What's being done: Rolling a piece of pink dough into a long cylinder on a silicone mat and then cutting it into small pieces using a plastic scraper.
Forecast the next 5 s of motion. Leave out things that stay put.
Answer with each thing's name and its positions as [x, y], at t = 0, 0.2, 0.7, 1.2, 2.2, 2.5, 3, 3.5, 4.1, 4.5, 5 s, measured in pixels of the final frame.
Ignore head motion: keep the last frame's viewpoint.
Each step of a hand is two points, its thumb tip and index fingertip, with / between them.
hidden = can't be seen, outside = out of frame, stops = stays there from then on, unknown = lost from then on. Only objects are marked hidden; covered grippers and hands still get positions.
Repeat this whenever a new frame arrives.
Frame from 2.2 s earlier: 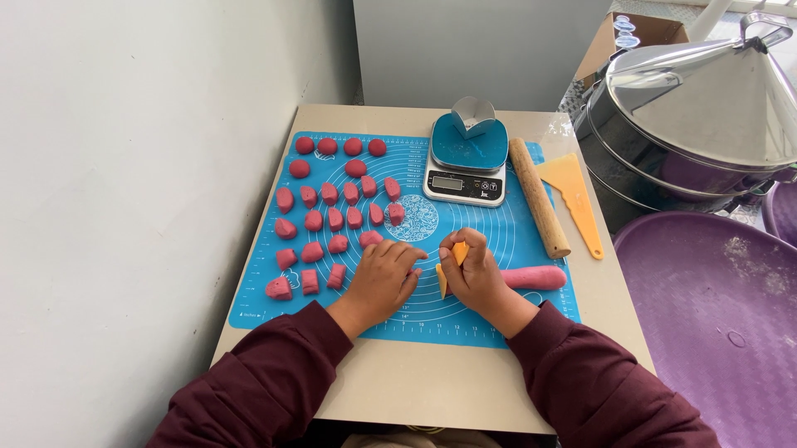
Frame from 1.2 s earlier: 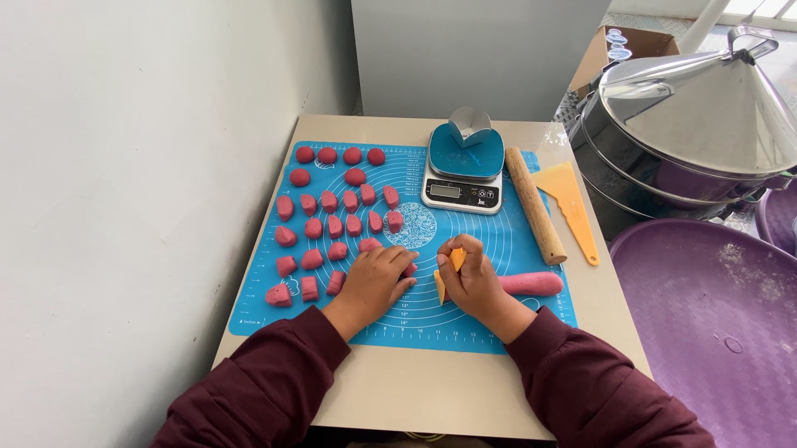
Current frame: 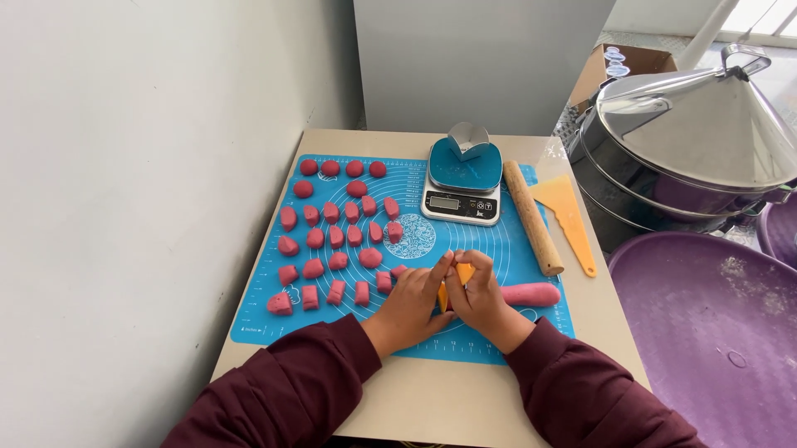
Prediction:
small orange plastic scraper: [456, 280] [462, 288] [477, 284] [477, 284] [476, 289] [476, 288] [476, 289] [476, 289] [476, 289] [475, 287] [476, 281]
left hand: [453, 313]/[449, 253] [452, 316]/[453, 255] [448, 310]/[458, 267] [451, 303]/[447, 286] [447, 301]/[445, 272] [445, 300]/[448, 272] [443, 304]/[448, 276] [447, 307]/[449, 273] [447, 299]/[449, 278] [442, 305]/[446, 277] [441, 302]/[442, 281]
right hand: [449, 268]/[457, 259] [458, 274]/[469, 271] [479, 268]/[494, 267] [482, 272]/[498, 271] [475, 276]/[493, 273] [473, 277]/[491, 272] [471, 277]/[489, 273] [472, 279]/[490, 273] [471, 278]/[489, 273] [473, 275]/[491, 272] [474, 266]/[492, 261]

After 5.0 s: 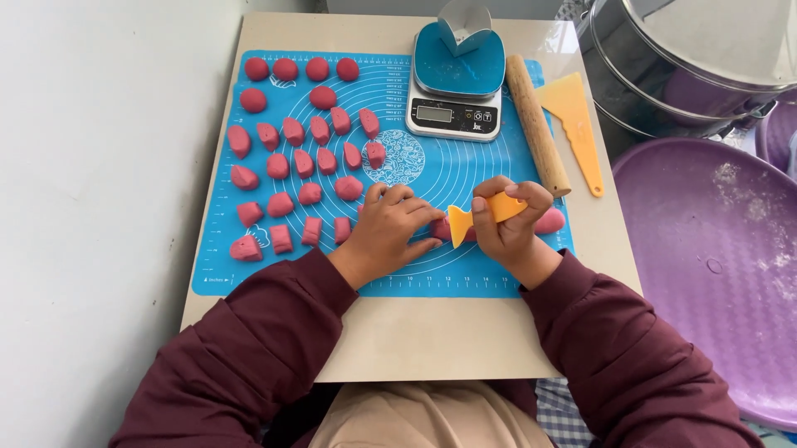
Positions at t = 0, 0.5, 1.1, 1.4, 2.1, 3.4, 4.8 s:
small orange plastic scraper: [482, 217] [471, 214] [462, 219] [459, 217] [472, 209] [499, 212] [492, 206]
right hand: [479, 198]/[504, 193] [464, 199]/[483, 194] [452, 205]/[464, 201] [446, 205]/[455, 198] [468, 189]/[484, 176] [496, 198]/[526, 195] [490, 189]/[514, 183]

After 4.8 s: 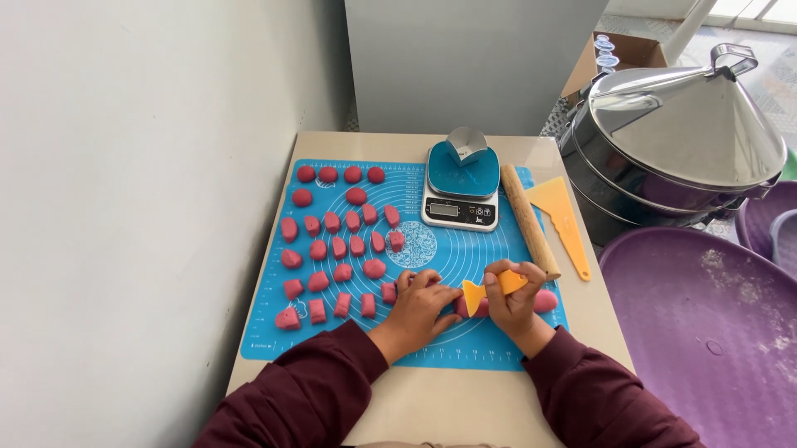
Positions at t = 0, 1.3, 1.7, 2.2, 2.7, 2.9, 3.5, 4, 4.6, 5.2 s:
pink dough log: [506, 304] [506, 304] [506, 304] [506, 304] [506, 304] [506, 304] [519, 295] [521, 295] [523, 295] [516, 294]
left hand: [458, 317]/[461, 292] [463, 312]/[462, 292] [462, 314]/[463, 288] [461, 315]/[461, 278] [461, 310]/[458, 287] [462, 310]/[458, 287] [468, 316]/[464, 288] [471, 314]/[461, 292] [470, 304]/[462, 285] [472, 306]/[469, 274]
right hand: [490, 274]/[508, 270] [489, 271]/[506, 270] [487, 270]/[506, 265] [509, 264]/[524, 264] [493, 275]/[506, 271] [489, 274]/[500, 271] [473, 282]/[482, 284] [468, 282]/[477, 282] [497, 263]/[508, 256] [505, 267]/[524, 259]

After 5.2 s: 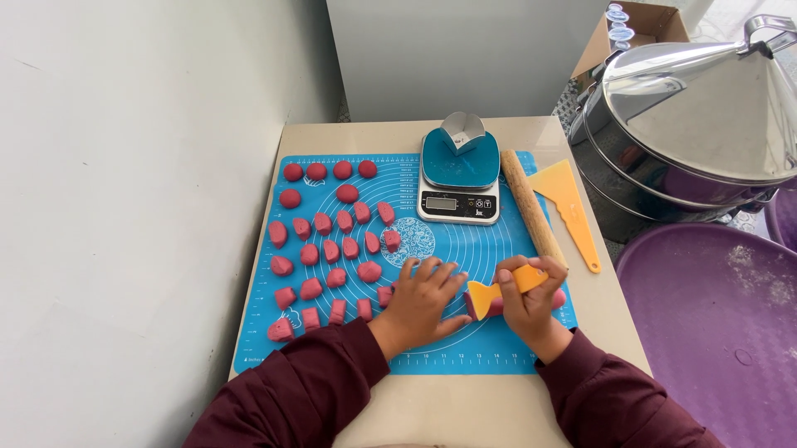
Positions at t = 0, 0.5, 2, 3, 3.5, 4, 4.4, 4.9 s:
small orange plastic scraper: [503, 287] [522, 288] [508, 295] [512, 292] [509, 293] [511, 292] [510, 292] [503, 300]
left hand: [468, 314]/[465, 279] [479, 323]/[479, 296] [468, 316]/[475, 290] [470, 309]/[476, 290] [471, 315]/[475, 294] [472, 322]/[476, 286] [471, 317]/[471, 292] [473, 316]/[472, 291]
right hand: [503, 272]/[524, 264] [525, 283]/[545, 265] [510, 289]/[524, 279] [516, 285]/[531, 277] [511, 285]/[526, 276] [515, 283]/[524, 274] [516, 287]/[527, 276] [503, 291]/[515, 284]

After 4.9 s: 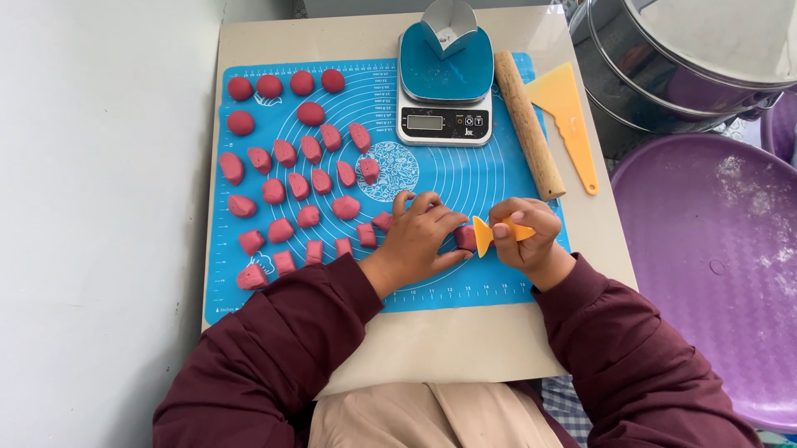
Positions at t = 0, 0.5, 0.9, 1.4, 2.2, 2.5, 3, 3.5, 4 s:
pink dough log: [506, 235] [527, 231] [541, 234] [534, 238] stops
small pink dough piece: hidden [463, 239] [463, 240] [463, 238] [456, 222] [457, 220] [454, 201] [444, 210] [449, 207]
left hand: [464, 249]/[464, 223] [469, 249]/[465, 227] [471, 254]/[463, 225] [470, 252]/[460, 228] [466, 232]/[461, 212] [465, 228]/[463, 207] [449, 214]/[460, 195] [457, 212]/[454, 202] [455, 209]/[456, 201]
right hand: [501, 223]/[516, 215] [485, 219]/[499, 225] [478, 219]/[489, 223] [480, 210]/[490, 208] [510, 196]/[527, 186] [508, 196]/[525, 186] stops

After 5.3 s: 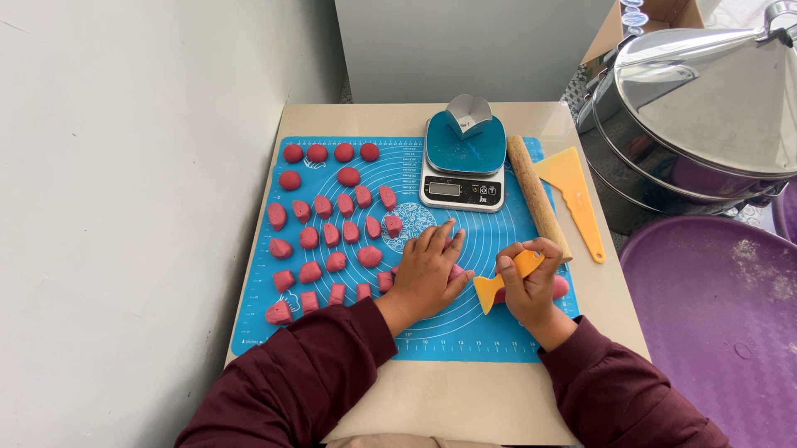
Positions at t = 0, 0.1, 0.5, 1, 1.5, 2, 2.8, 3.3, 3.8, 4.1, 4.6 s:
small orange plastic scraper: [507, 276] [507, 276] [506, 277] [505, 277] [513, 277] [526, 276] [515, 288] [509, 287] [522, 274] stops
small pink dough piece: hidden hidden hidden hidden hidden hidden [490, 291] [490, 293] [484, 293] [463, 281] [451, 282]
left hand: [472, 268]/[464, 236] [472, 269]/[464, 234] [470, 273]/[470, 247] [469, 271]/[473, 248] [472, 287]/[476, 255] [486, 310]/[488, 277] [485, 306]/[487, 278] [490, 308]/[486, 278] [487, 303]/[485, 279] [459, 297]/[480, 266] [462, 287]/[468, 281]
right hand: [506, 257]/[522, 247] [506, 257]/[522, 247] [506, 258]/[522, 247] [506, 258]/[522, 247] [516, 259]/[533, 253] [527, 260]/[543, 260] [509, 272]/[520, 280] [495, 271]/[503, 276] [529, 251]/[540, 246] [529, 255]/[541, 247] [525, 256]/[536, 247]

